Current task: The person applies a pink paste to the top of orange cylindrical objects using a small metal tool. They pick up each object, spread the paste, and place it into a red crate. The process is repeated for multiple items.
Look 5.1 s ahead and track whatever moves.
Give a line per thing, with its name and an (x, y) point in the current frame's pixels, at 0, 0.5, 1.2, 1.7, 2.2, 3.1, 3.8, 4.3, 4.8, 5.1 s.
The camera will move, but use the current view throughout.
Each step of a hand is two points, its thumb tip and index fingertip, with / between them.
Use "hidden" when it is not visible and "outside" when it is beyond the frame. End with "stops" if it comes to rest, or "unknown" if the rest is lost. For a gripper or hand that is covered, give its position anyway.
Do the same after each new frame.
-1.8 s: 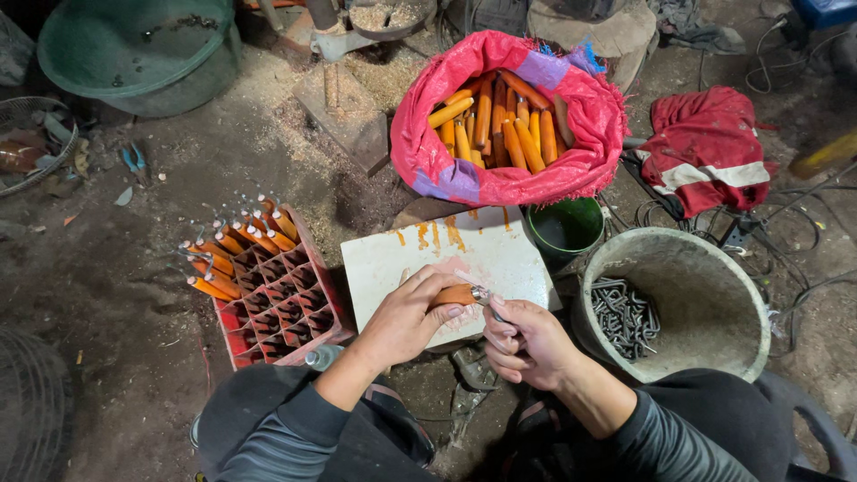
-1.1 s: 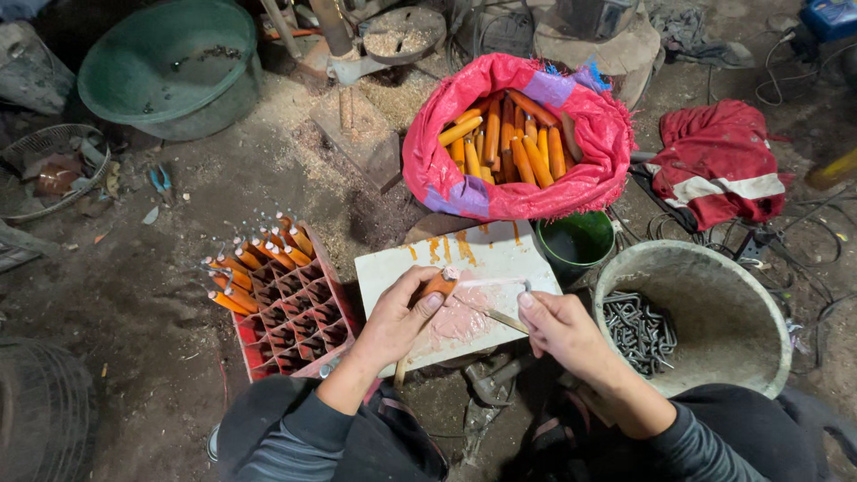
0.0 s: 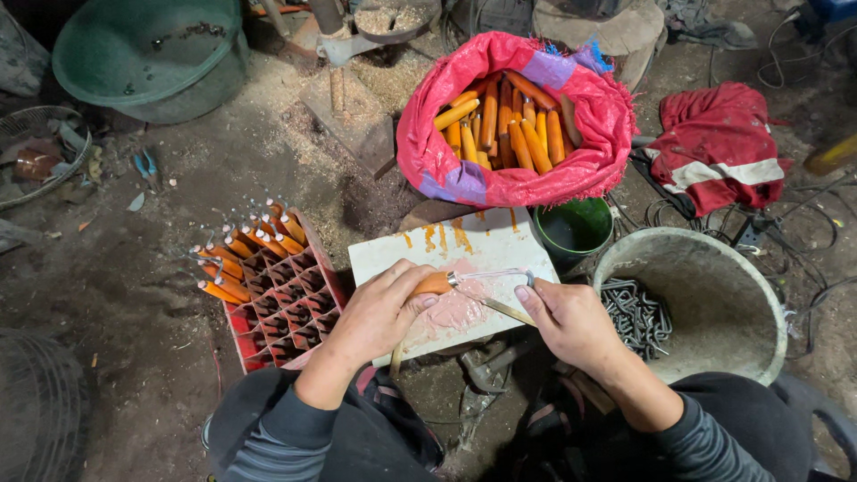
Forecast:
orange wooden handle: (424, 285) (435, 314) (443, 322) (418, 328) (375, 275) (383, 263) (419, 275) (421, 279) (431, 311) (434, 324)
bent metal rod: (505, 273) (489, 308) (480, 315) (476, 305) (483, 306) (470, 309) (484, 265) (481, 271) (481, 304) (476, 319)
left hand: (425, 302)/(431, 271) (433, 326)/(440, 297) (448, 324)/(452, 306) (420, 319)/(425, 326) (385, 287)/(364, 267) (387, 270)/(384, 257) (420, 288)/(424, 260) (425, 290)/(427, 266) (427, 318)/(435, 297) (437, 325)/(447, 306)
right hand: (520, 292)/(538, 305) (494, 328)/(515, 330) (475, 335)/(493, 338) (494, 319)/(510, 332) (490, 315)/(503, 321) (481, 319)/(493, 327) (504, 280)/(507, 309) (499, 285)/(503, 313) (487, 321)/(510, 327) (477, 336)/(500, 339)

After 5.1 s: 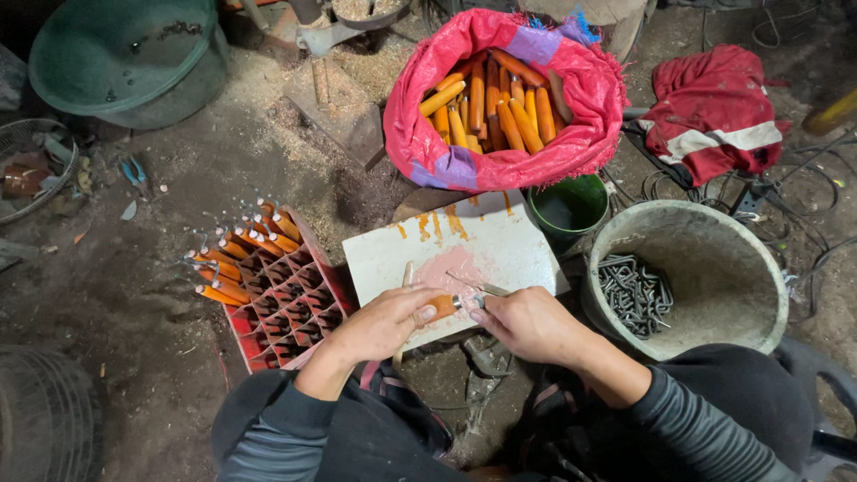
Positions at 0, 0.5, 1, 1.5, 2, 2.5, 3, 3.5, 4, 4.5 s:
orange wooden handle: (431, 309) (430, 321) (424, 339) (424, 317) (451, 290) (441, 306) (437, 321) (433, 319) (437, 297) (436, 303)
bent metal rod: (473, 301) (472, 306) (480, 309) (462, 300) (417, 213) (400, 235) (399, 245) (401, 246) (402, 214) (398, 230)
left hand: (434, 310)/(443, 291) (439, 312)/(453, 309) (445, 330)/(454, 332) (436, 316)/(443, 317) (441, 260)/(432, 247) (443, 267)/(420, 239) (445, 279)/(414, 260) (436, 279)/(412, 246) (378, 247)/(348, 211) (420, 265)/(395, 218)
right hand: (475, 318)/(498, 320) (473, 324)/(497, 323) (492, 331)/(513, 321) (482, 312)/(467, 281) (439, 290)/(435, 291) (431, 310)/(426, 283) (451, 294)/(427, 328) (449, 305)/(424, 316) (452, 274)/(422, 299) (449, 277)/(424, 294)

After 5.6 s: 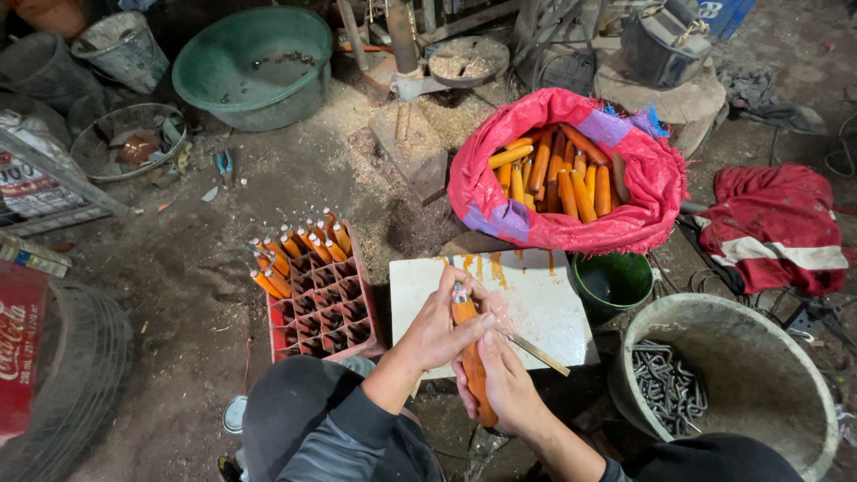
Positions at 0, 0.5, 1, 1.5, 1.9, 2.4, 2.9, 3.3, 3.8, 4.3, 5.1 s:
orange wooden handle: (474, 359) (492, 335) (496, 335) (499, 333) (492, 334) (453, 318) (444, 315) (464, 317) (473, 358) (482, 364) (478, 350)
bent metal rod: (457, 284) (479, 243) (482, 245) (485, 250) (473, 262) (438, 269) (429, 263) (458, 270) (471, 322) (486, 339) (481, 321)
left hand: (491, 318)/(466, 296) (461, 289)/(435, 243) (483, 308)/(461, 265) (472, 301)/(454, 265) (513, 320)/(482, 256) (470, 299)/(447, 261) (461, 300)/(445, 271) (483, 310)/(470, 279) (495, 351)/(480, 317) (505, 368)/(491, 324) (503, 348)/(486, 305)
right hand: (487, 333)/(461, 351) (512, 307)/(479, 327) (524, 309)/(477, 320) (473, 337)/(471, 306) (474, 354)/(470, 342) (615, 291)/(618, 289) (610, 289)/(608, 289) (666, 284)/(684, 289) (561, 342)/(546, 319) (515, 363)/(493, 348) (501, 359)/(495, 330)

